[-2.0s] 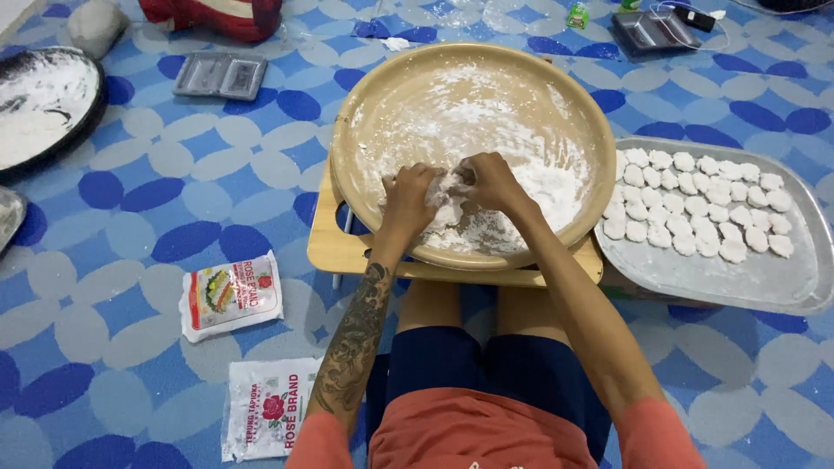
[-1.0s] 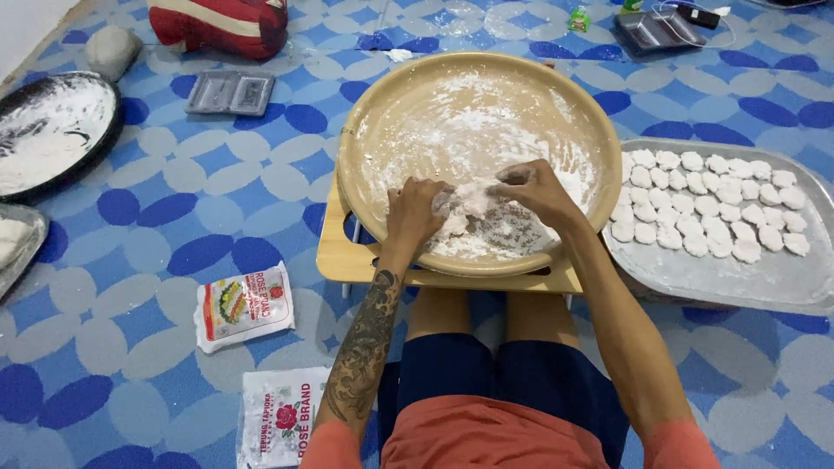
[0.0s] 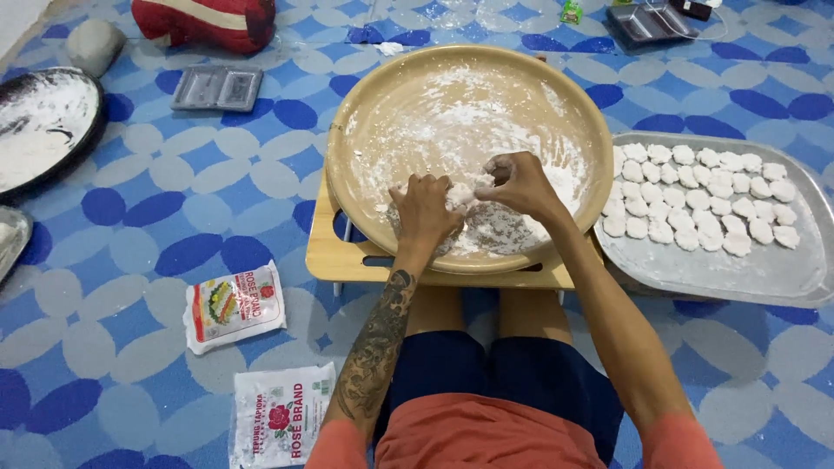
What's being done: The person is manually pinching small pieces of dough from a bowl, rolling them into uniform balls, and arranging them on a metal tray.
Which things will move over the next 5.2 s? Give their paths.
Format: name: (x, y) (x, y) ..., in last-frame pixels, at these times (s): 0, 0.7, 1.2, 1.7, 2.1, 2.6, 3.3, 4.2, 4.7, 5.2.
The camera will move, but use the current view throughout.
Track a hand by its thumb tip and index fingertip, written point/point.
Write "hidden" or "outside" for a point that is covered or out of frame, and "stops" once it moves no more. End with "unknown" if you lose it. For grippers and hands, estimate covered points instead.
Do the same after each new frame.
small white dough piece: (461, 195) (471, 197) (478, 199) (492, 206) (521, 185) (522, 190) (524, 196) (531, 203) (521, 195) (520, 201)
left hand: (463, 207)/(447, 187) (443, 186)/(435, 159) (467, 207)/(470, 190) (460, 198)/(467, 182) (454, 192)/(459, 172) (453, 195)/(458, 177) stops
right hand: (473, 195)/(486, 176) (488, 196)/(501, 176) (503, 211)/(498, 212) (490, 211)/(491, 202) (516, 187)/(523, 175) (522, 191)/(512, 195) (535, 199)/(523, 189) (525, 212)/(524, 201) (515, 201)/(521, 191) (534, 214)/(522, 211)

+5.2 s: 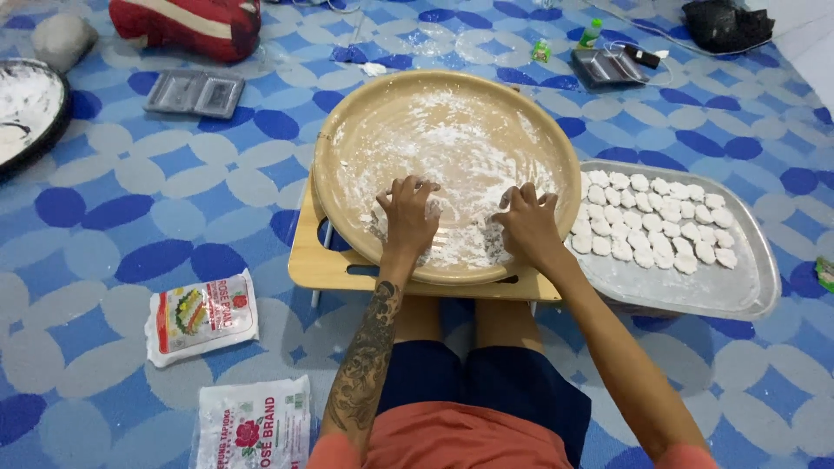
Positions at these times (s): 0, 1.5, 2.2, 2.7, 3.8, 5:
small white dough piece: (499, 215) (482, 216) (488, 222) (486, 225) (485, 223) (477, 223)
left hand: (434, 208)/(437, 191) (435, 210)/(438, 193) (433, 208)/(438, 192) (434, 209)/(434, 192) (434, 208)/(437, 192) (459, 235)/(465, 225)
right hand: (511, 228)/(500, 225) (483, 224)/(484, 214) (490, 229)/(487, 226) (505, 237)/(497, 241) (500, 235)/(502, 222) (497, 238)/(488, 231)

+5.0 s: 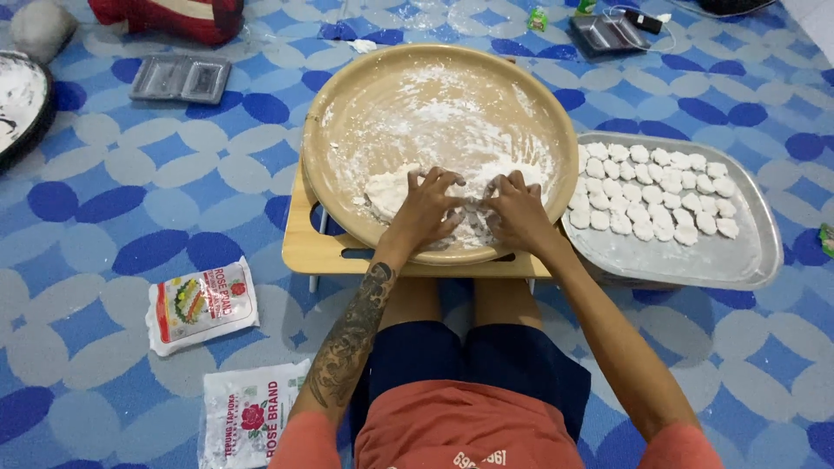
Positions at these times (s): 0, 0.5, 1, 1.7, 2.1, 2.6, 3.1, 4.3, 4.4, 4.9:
small white dough piece: (474, 205) (476, 210) (477, 213) (474, 209) (476, 209) (507, 205) (480, 183) (471, 181) stops
left hand: (456, 217)/(462, 207) (456, 219)/(463, 205) (456, 224)/(458, 211) (454, 222)/(455, 218) (454, 222)/(455, 216) (457, 208)/(463, 194) (466, 188)/(470, 178) (458, 186)/(456, 167) stops
right hand: (495, 219)/(485, 213) (498, 227)/(489, 219) (498, 230)/(490, 224) (497, 225)/(491, 220) (499, 227)/(493, 224) (503, 206)/(503, 200) (494, 182)/(489, 194) (482, 180)/(488, 175) (479, 181)/(485, 175) (467, 189)/(478, 176)

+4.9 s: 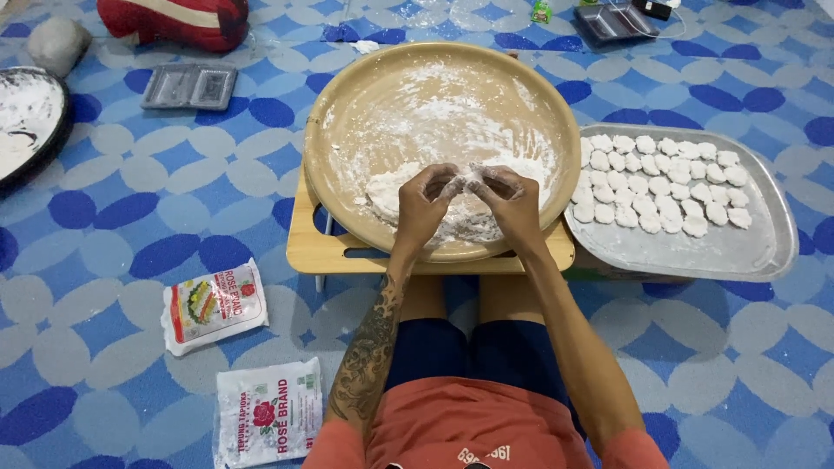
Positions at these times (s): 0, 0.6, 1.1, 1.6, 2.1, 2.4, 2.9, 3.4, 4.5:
right hand: (466, 185)/(476, 172) (466, 187)/(478, 176) (473, 183)/(479, 178) (471, 188)/(478, 180) (471, 191)/(481, 181) (470, 194)/(480, 182) (470, 193)/(481, 189) (463, 198)/(472, 183) (481, 197)/(492, 163)

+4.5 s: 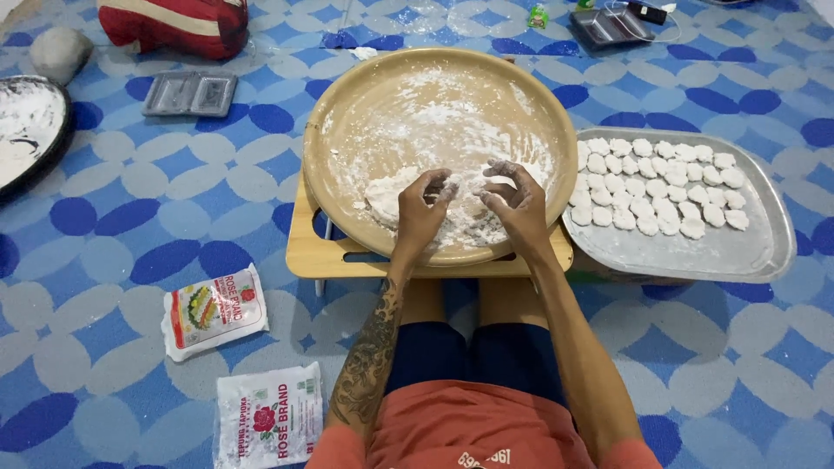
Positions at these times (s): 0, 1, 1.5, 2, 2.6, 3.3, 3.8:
small white dough piece: (452, 186) (466, 184) (463, 183) (468, 184) (471, 187) (471, 185) (465, 185)
right hand: (481, 199)/(492, 165) (466, 198)/(475, 181) (466, 196)/(480, 171) (470, 196)/(481, 179) (474, 192)/(479, 180) stops

